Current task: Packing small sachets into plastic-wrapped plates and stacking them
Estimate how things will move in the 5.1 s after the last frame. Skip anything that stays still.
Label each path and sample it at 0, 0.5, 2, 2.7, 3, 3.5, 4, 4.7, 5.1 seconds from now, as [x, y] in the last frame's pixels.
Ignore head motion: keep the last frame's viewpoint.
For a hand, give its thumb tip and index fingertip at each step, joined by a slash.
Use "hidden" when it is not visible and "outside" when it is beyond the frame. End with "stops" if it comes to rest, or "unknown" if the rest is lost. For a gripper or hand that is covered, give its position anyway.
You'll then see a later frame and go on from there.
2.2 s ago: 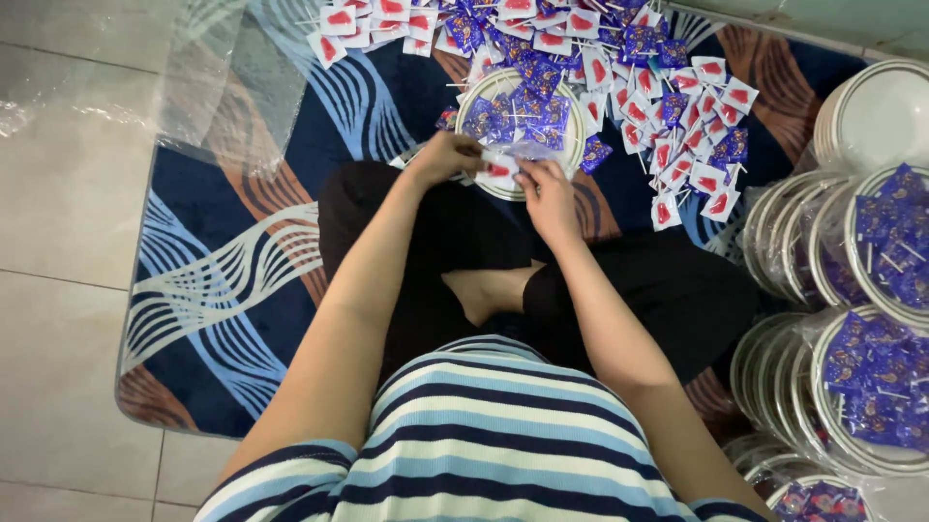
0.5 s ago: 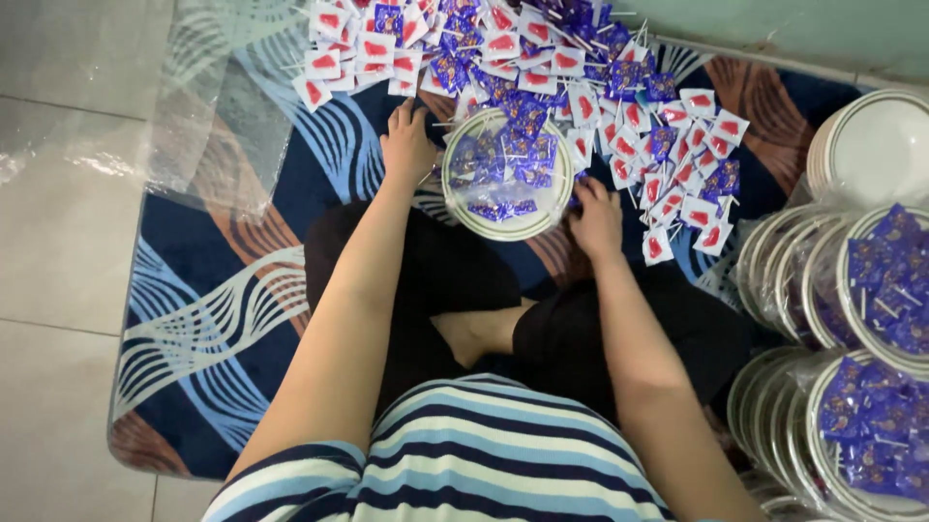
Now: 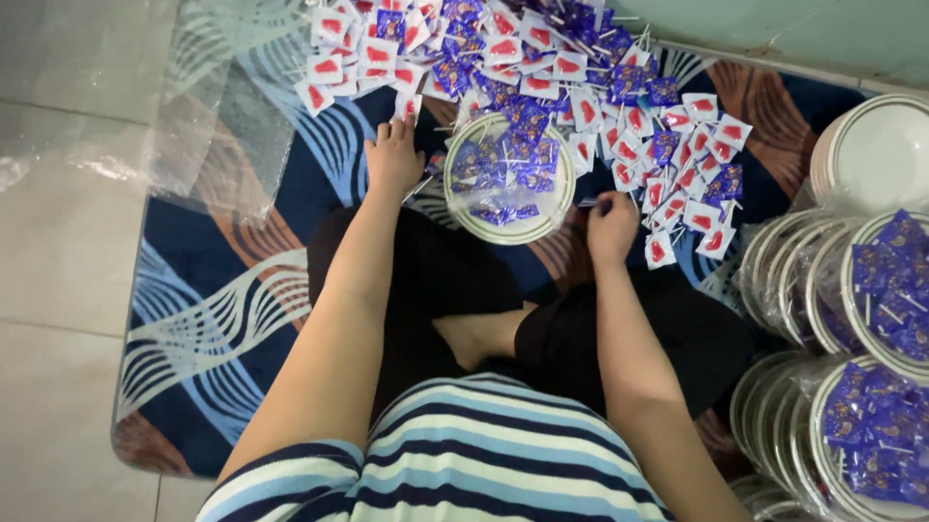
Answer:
purple lollipop sachet: [595, 203] [528, 241] hidden hidden hidden hidden hidden hidden hidden
purple and white lollipop sachet: [408, 106] [408, 159] [507, 224] [497, 216] [502, 217] [502, 217] [502, 217] hidden hidden
purple and white lollipop sachet: hidden hidden hidden hidden hidden [457, 138] [534, 227] [519, 215] hidden
dark blue and red lollipop sachet: [436, 164] [436, 164] [436, 164] [436, 164] [436, 164] [436, 164] [436, 163] [437, 162] [460, 173]
left hand: [424, 157]/[410, 117] [410, 180]/[403, 160] [449, 173]/[451, 166] [442, 161]/[437, 142] [454, 136]/[447, 127] [432, 159]/[434, 154] [444, 172]/[451, 164] [436, 162]/[427, 154] [452, 172]/[453, 156]
right hand: [600, 203]/[602, 198] [531, 241]/[527, 237] [522, 228]/[526, 226] [501, 239]/[502, 217] [545, 221]/[541, 212] [543, 219]/[540, 215] [533, 227]/[546, 222] [508, 235]/[518, 212] [524, 222]/[526, 210]

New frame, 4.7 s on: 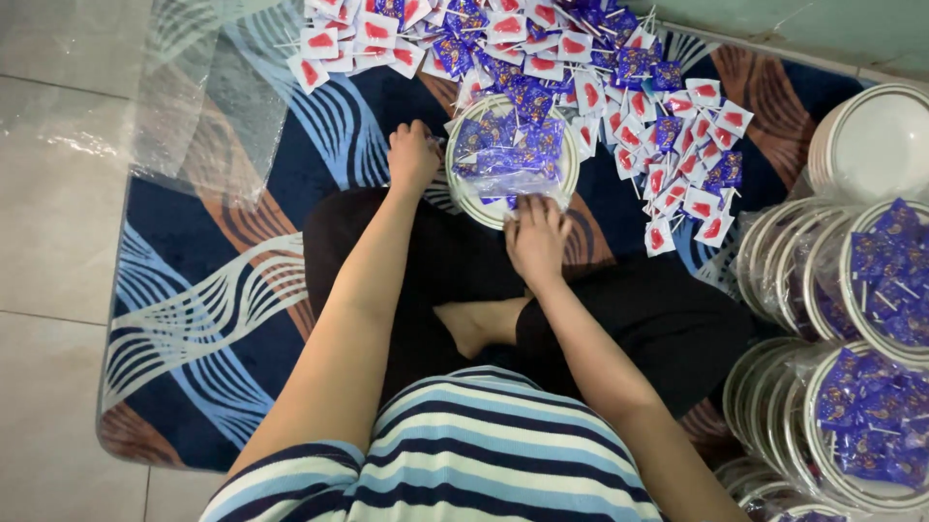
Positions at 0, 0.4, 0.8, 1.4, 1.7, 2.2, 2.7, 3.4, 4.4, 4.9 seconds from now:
dark blue and red lollipop sachet: [436, 145] [461, 157] [509, 225] [512, 210] [513, 210] [513, 210] [513, 210] hidden hidden hidden
purple and white lollipop sachet: hidden hidden hidden hidden hidden [447, 126] [425, 121] [512, 211] stops
left hand: [434, 146]/[425, 137] [453, 155]/[454, 139] [472, 170]/[472, 165] [447, 137]/[447, 119] [443, 131]/[438, 131] [452, 135]/[448, 123] [411, 126]/[407, 121] [443, 135]/[440, 127] [462, 88]/[456, 43] [431, 134]/[432, 128]
right hand: [509, 222]/[519, 198] [526, 208]/[529, 196] [518, 231]/[509, 212] [524, 226]/[522, 202] [532, 223]/[533, 209] [532, 230]/[535, 218] [536, 222]/[534, 214] [526, 218]/[537, 215] [508, 205]/[529, 210] [529, 215]/[534, 197]

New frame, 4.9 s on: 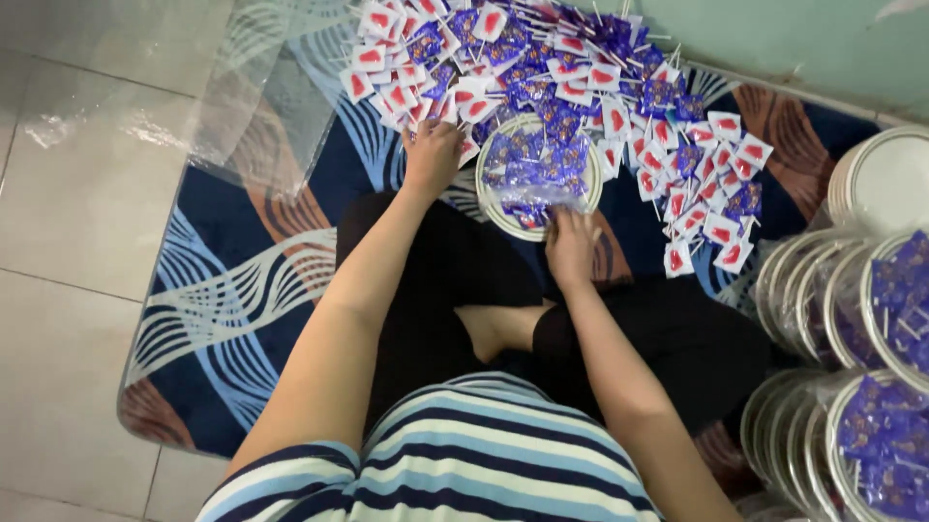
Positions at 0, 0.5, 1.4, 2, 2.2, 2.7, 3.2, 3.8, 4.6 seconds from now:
clear plastic bag: [539, 171] [539, 177] [535, 176] [535, 176] [540, 176] [540, 177] [536, 181] [544, 184] [543, 192]
purple and white lollipop sachet: hidden [525, 200] [511, 193] [524, 230] [550, 226] [535, 219] hidden hidden hidden
left hand: [461, 144]/[463, 139] [485, 194]/[489, 182] [481, 191]/[477, 186] [489, 226]/[495, 206] [481, 207]/[485, 189] [481, 213]/[482, 196] [483, 198]/[476, 191] [500, 205]/[496, 191] [485, 204]/[478, 199]
right hand: [549, 226]/[554, 209] [568, 212]/[563, 193] [556, 229]/[558, 226] [528, 234]/[527, 224] [560, 235]/[555, 225] [561, 226]/[563, 222] [579, 228]/[586, 226] [589, 227]/[595, 220] [613, 231]/[614, 229]

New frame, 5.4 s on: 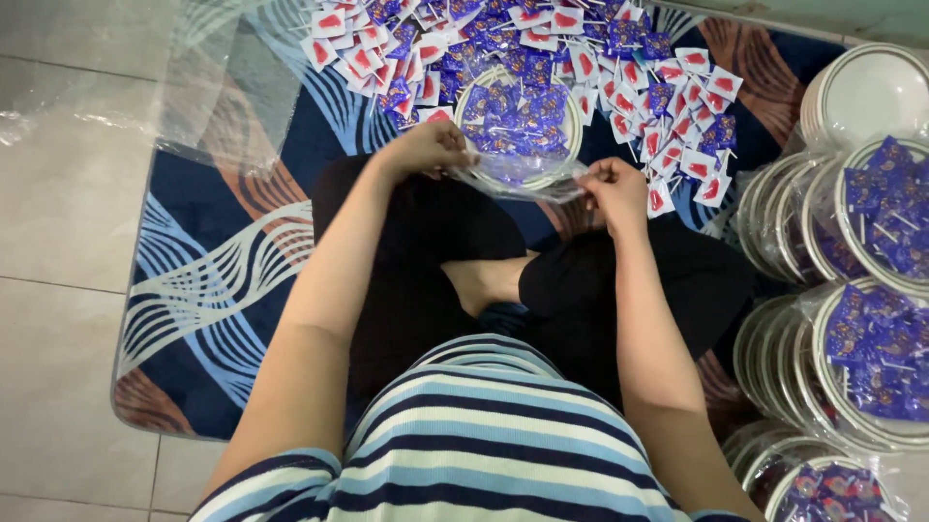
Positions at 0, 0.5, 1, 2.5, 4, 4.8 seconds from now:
round cream plate of purple sachets: [518, 126] [522, 129] [477, 55] [447, 31] [510, 63] [570, 98]
clear plastic bag: [518, 144] [525, 147] [506, 112] [507, 64] [511, 126] [565, 106]
left hand: [470, 162]/[463, 149] [472, 122]/[470, 128] [413, 83]/[413, 85] [401, 81]/[398, 83] [433, 69]/[433, 75] [499, 69]/[501, 78]
right hand: [581, 180]/[586, 174] [595, 179]/[598, 165] [606, 158]/[624, 161] [481, 143]/[486, 137] [571, 185]/[571, 177] [644, 76]/[644, 74]

